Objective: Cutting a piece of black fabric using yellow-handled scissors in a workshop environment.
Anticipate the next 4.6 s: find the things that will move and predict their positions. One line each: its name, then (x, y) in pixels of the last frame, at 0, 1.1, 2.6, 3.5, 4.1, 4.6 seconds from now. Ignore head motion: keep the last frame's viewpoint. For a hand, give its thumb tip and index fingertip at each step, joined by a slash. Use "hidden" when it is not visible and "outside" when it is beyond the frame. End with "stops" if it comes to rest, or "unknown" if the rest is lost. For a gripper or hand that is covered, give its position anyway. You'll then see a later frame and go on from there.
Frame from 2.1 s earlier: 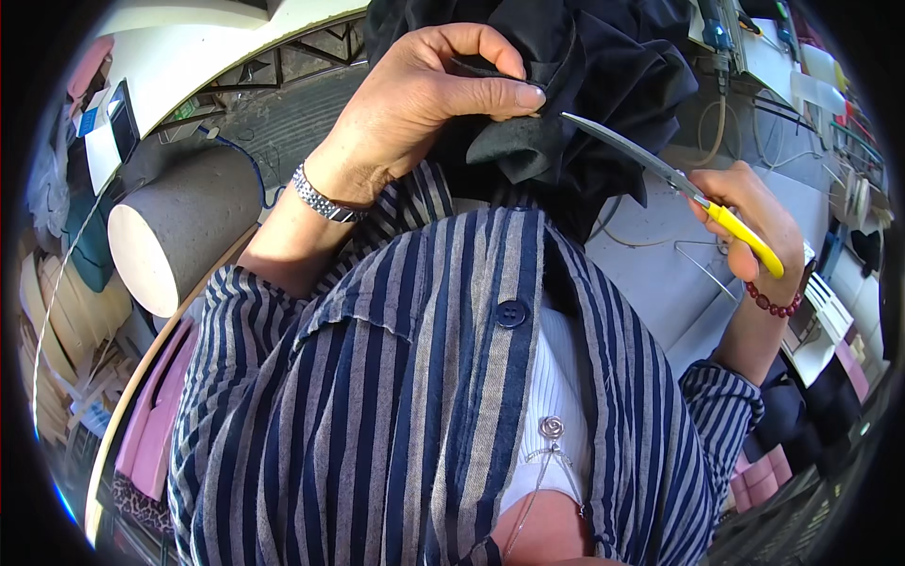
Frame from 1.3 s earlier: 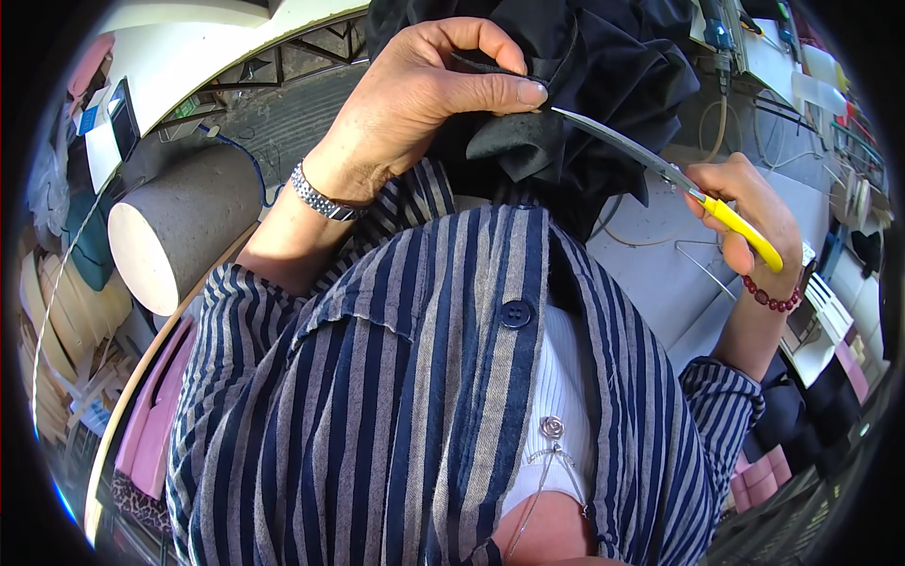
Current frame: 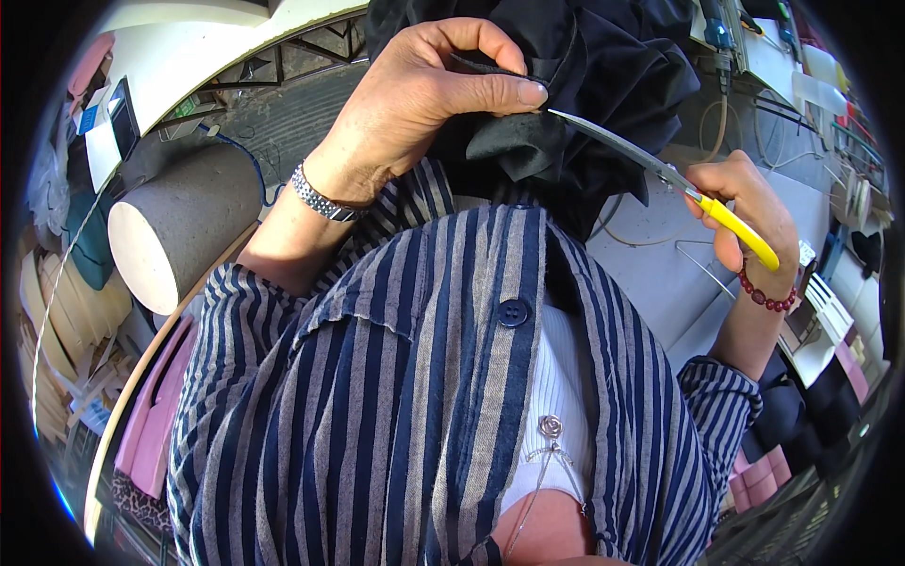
scissors with yellow and red handles: (677, 180) (728, 143) (692, 33) (695, 49) outside (766, 49)
black satin fabric: hidden (609, 87) (573, 30) (577, 12) (598, 12) (571, 17)
right hand: (692, 236)/(701, 207) (718, 223)/(724, 182) (643, 69)/(665, 68) (647, 76)/(657, 84) outside (704, 48)/(704, 29)

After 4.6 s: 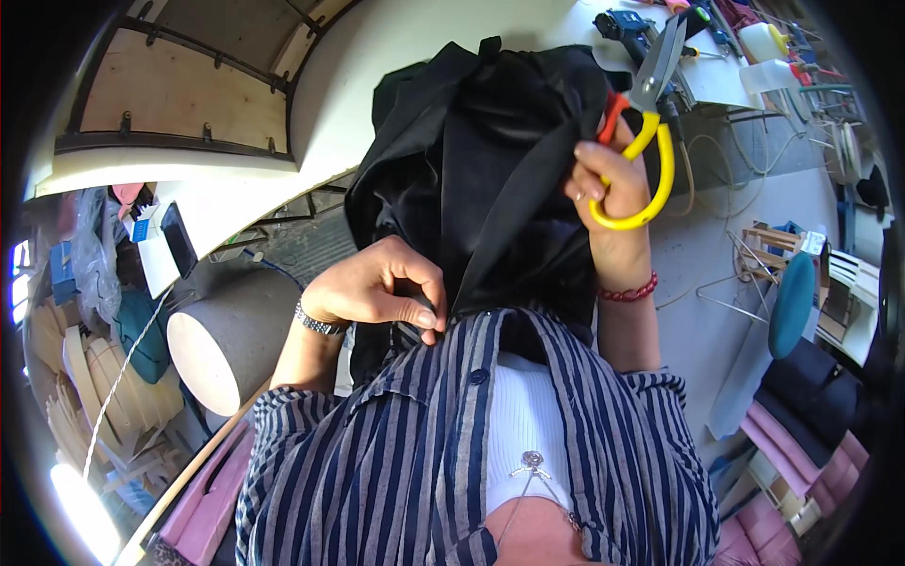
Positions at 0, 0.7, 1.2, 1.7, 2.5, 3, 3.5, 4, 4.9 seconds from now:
scissors with yellow and red handles: (641, 108) (581, 190) (574, 95) (625, 134) (627, 143) (625, 141) (622, 143) (622, 143) (587, 145)
black satin fabric: (484, 177) (495, 180) (495, 187) (482, 193) (479, 201) (475, 201) stops
left hand: (442, 321)/(432, 316) (516, 228)/(511, 191) (442, 204)/(439, 204) (414, 228)/(413, 203) (502, 165)/(506, 142) (508, 209)/(497, 171) (518, 201)/(498, 168) (500, 182)/(496, 172) (497, 176)/(495, 171)
right hand: (589, 144)/(591, 123) (514, 237)/(525, 212) (544, 112)/(555, 129) (558, 148)/(582, 143) (553, 154)/(584, 147) (553, 155)/(573, 147) (551, 157)/(573, 151) (555, 162)/(569, 154) (518, 174)/(550, 160)

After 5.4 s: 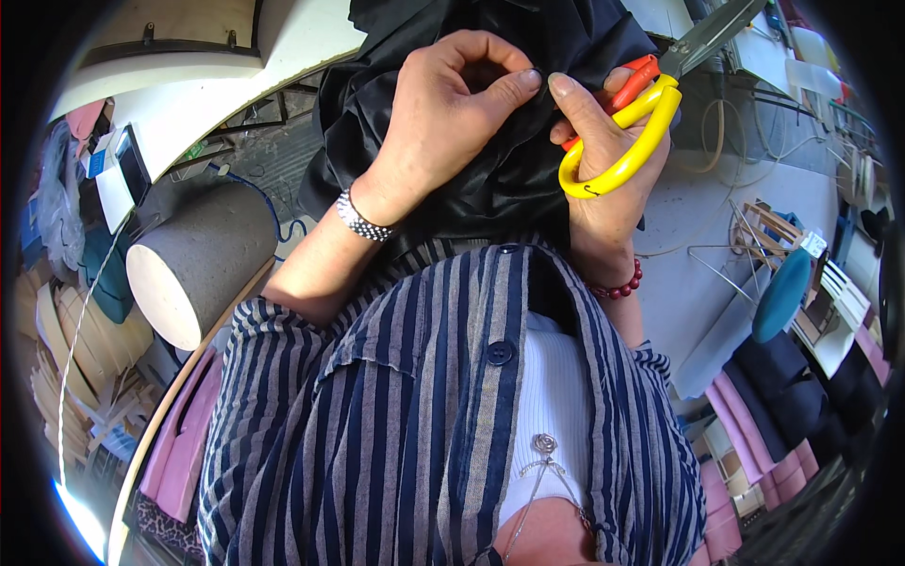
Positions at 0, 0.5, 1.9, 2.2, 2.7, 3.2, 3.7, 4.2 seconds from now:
scissors with yellow and red handles: (665, 74) (671, 79) (597, 200) (574, 208) (581, 186) (582, 208) (570, 208) (566, 201)
black satin fabric: (488, 113) (490, 116) (509, 118) (506, 121) (512, 121) (505, 121) (504, 117) (501, 114)
left hand: (533, 85)/(527, 75) (532, 130)/(547, 90) (504, 92)/(515, 64) (499, 83)/(501, 60) (496, 73)/(494, 59) (488, 83)/(481, 68) (476, 96)/(487, 63) (472, 94)/(484, 57)
right hand: (565, 86)/(606, 82) (564, 87)/(613, 84) (581, 238)/(582, 235) (559, 264)/(564, 253) (582, 236)/(569, 239) (580, 259)/(569, 253) (574, 277)/(563, 255) (554, 259)/(559, 253)

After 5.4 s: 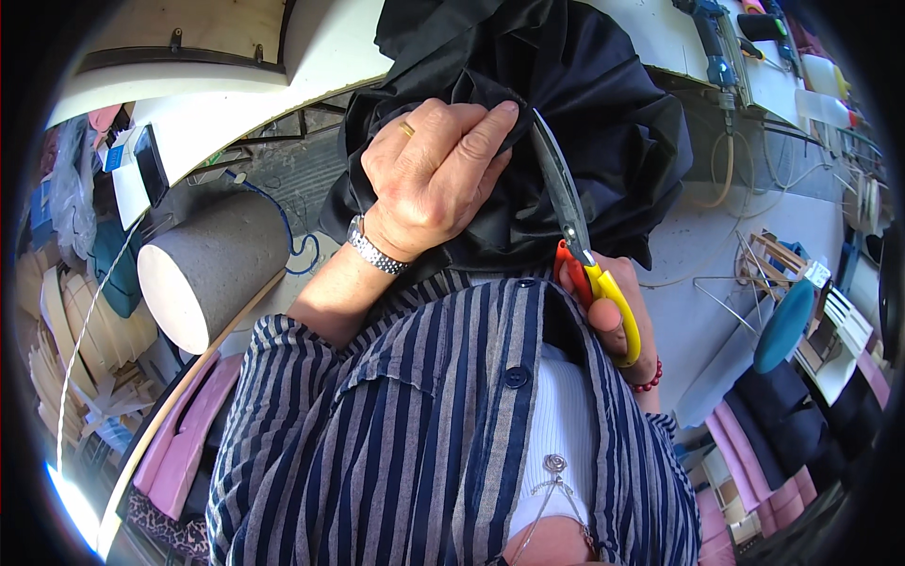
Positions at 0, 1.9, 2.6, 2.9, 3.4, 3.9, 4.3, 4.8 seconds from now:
scissors with yellow and red handles: (577, 242) (568, 245) (574, 248) (570, 247) (650, 223) (727, 152) (751, 202) (728, 211)
black satin fabric: (516, 134) (527, 139) (528, 140) (529, 140) (544, 132) (565, 152) (586, 149) (573, 157)
left hand: (491, 143)/(509, 106) (499, 140)/(518, 106) (497, 136)/(514, 104) (498, 133)/(514, 102) (511, 133)/(522, 80) (486, 38)/(491, 8) unknown
right hand: (577, 306)/(577, 292) (545, 306)/(565, 298) (550, 308)/(563, 296) (550, 309)/(562, 297) (658, 264)/(608, 259) (679, 159)/(696, 173) (702, 193)/(711, 199) (682, 207)/(693, 213)

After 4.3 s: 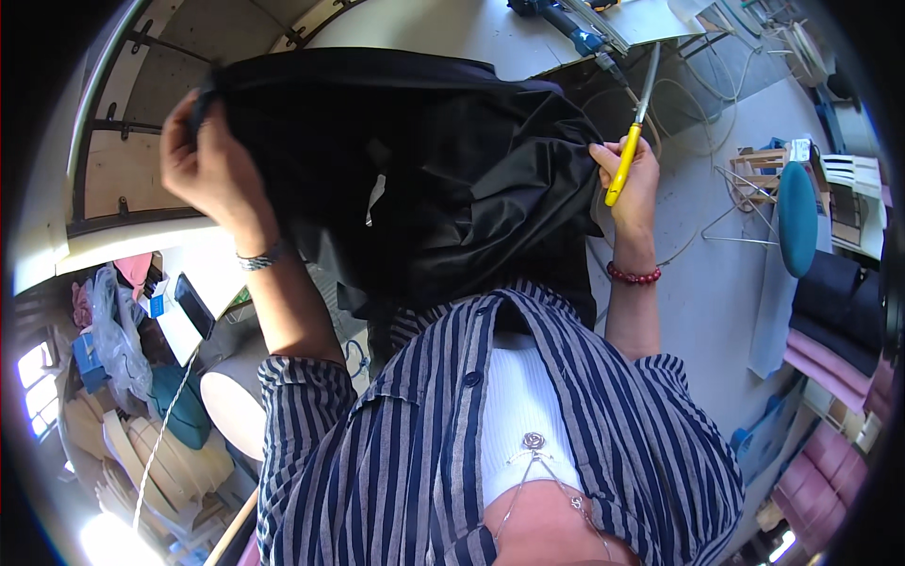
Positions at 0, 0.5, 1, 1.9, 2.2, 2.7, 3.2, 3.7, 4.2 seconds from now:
scissors with yellow and red handles: (639, 120) (629, 143) (629, 166) (601, 78) (492, 38) (614, 72) (645, 165) (566, 158) (585, 127)
black satin fabric: (431, 177) (443, 186) (411, 189) (397, 163) (380, 121) (395, 162) (460, 174) (438, 165) (433, 175)
left hand: (208, 102)/(200, 95) (211, 92)/(208, 91) outside unknown
right hand: (592, 145)/(608, 144) (588, 167)/(604, 166) (591, 190)/(609, 190) (564, 107)/(577, 97) (471, 89)/(480, 65) (554, 94)/(577, 85) (589, 178)/(598, 169) (515, 216)/(516, 194) (552, 153)/(556, 156)

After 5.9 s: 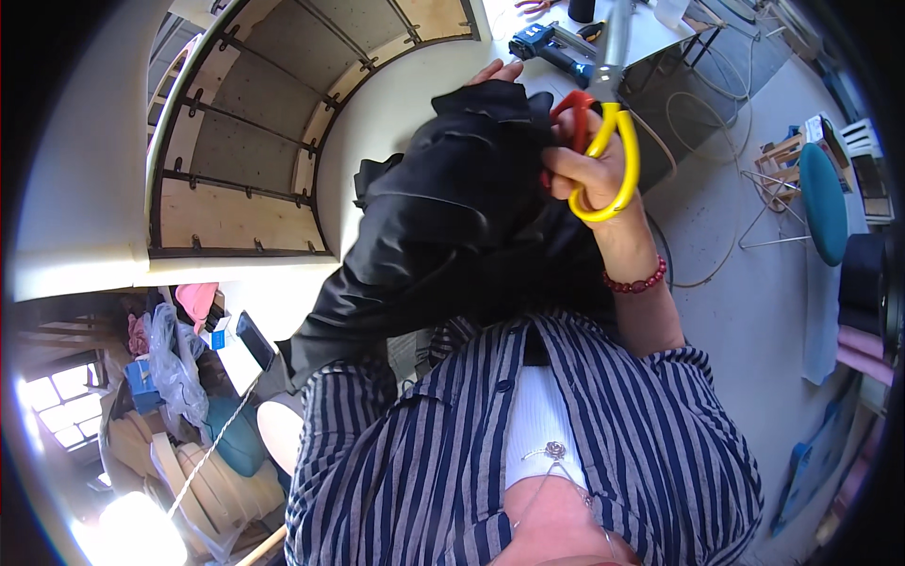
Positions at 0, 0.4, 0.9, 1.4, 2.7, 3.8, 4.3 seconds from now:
scissors with yellow and red handles: (604, 93) (741, 130) (547, 226) (584, 200) (675, 100) (630, 154) (640, 157)
black satin fabric: (452, 212) (448, 160) (476, 233) hidden (393, 233) (481, 210) (480, 206)
right hand: (543, 156)/(570, 133) (638, 186)/(679, 162) (506, 285)/(527, 266) (542, 236)/(559, 223) (591, 166)/(631, 140) (556, 197)/(578, 187) (571, 204)/(595, 195)

